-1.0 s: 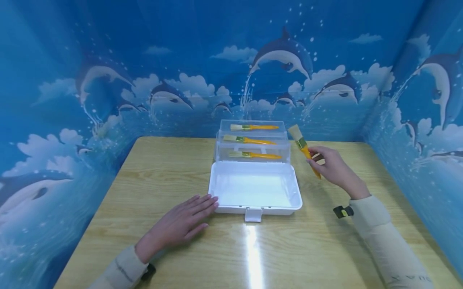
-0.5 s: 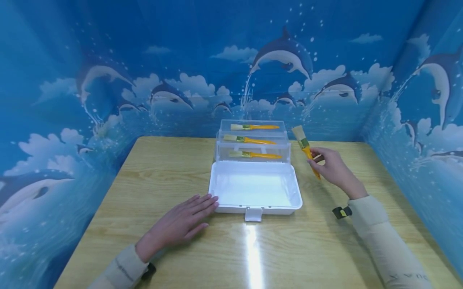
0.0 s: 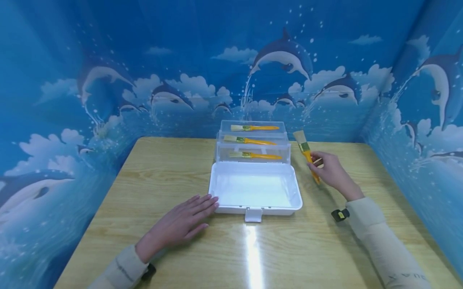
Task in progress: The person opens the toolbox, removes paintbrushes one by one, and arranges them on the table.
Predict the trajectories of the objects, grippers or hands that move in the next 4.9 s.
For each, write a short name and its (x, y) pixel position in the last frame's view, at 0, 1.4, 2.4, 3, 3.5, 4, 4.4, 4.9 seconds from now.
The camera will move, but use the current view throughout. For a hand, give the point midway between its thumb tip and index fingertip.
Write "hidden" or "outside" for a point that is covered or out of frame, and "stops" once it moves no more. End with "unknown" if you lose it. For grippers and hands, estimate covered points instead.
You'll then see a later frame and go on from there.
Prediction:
wide yellow-handled paintbrush: (307, 155) (307, 167) (306, 169) stops
right hand: (308, 159) (308, 169) (307, 172) (307, 173) (306, 175) (305, 175) (306, 175) (309, 171)

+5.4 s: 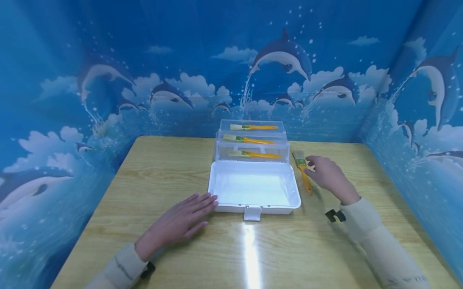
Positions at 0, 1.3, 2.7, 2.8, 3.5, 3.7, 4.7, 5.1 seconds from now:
right hand: (304, 165) (276, 163) (257, 160) (257, 160) (257, 163) (256, 162) (259, 160) (261, 159)

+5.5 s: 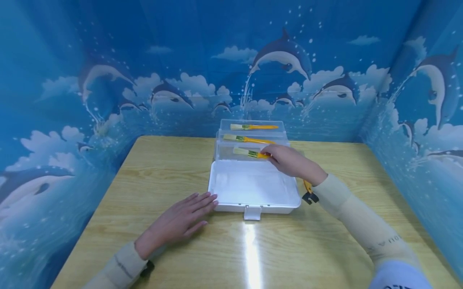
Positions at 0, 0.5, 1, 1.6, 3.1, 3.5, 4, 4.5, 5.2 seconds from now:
medium yellow-handled paintbrush: (260, 155) (267, 154) (270, 154) (278, 152) (302, 151) (306, 155) (311, 156) (318, 155) (321, 157)
right hand: (263, 158) (269, 157) (273, 156) (282, 155) (305, 154) (308, 158) (313, 158) (319, 157) (322, 160)

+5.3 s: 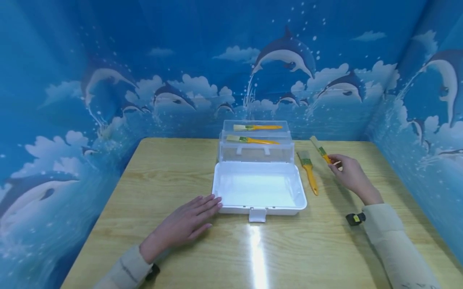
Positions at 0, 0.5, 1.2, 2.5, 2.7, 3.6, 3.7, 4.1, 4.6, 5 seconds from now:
medium yellow-handled paintbrush: (327, 158) (327, 160) (324, 164) (323, 168) stops
right hand: (328, 160) (327, 163) (324, 165) (322, 169) stops

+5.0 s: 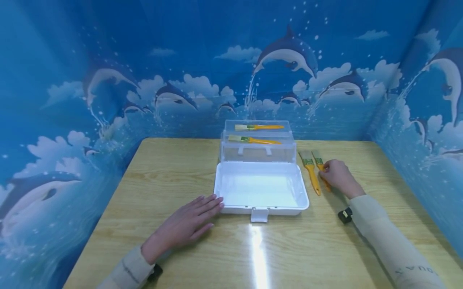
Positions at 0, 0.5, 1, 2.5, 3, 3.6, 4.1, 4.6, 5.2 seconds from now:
right hand: (322, 172) (324, 172) (318, 175) (275, 175) (265, 166) (261, 148) (257, 140) (255, 141) (254, 142)

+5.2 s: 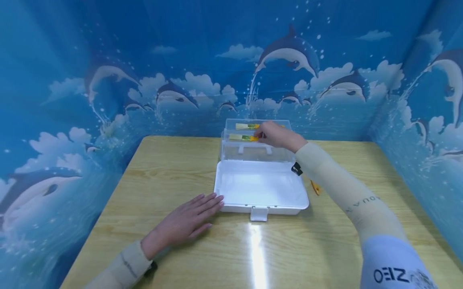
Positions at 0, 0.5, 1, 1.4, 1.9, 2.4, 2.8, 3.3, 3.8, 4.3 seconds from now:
narrow yellow-handled paintbrush: (255, 138) (255, 138) (255, 135) (257, 132) (262, 132) (264, 132) (267, 132) (272, 133) (279, 135) (288, 138)
right hand: (254, 141) (255, 141) (255, 138) (257, 136) (262, 134) (266, 135) (269, 134) (275, 135) (282, 138) (290, 142)

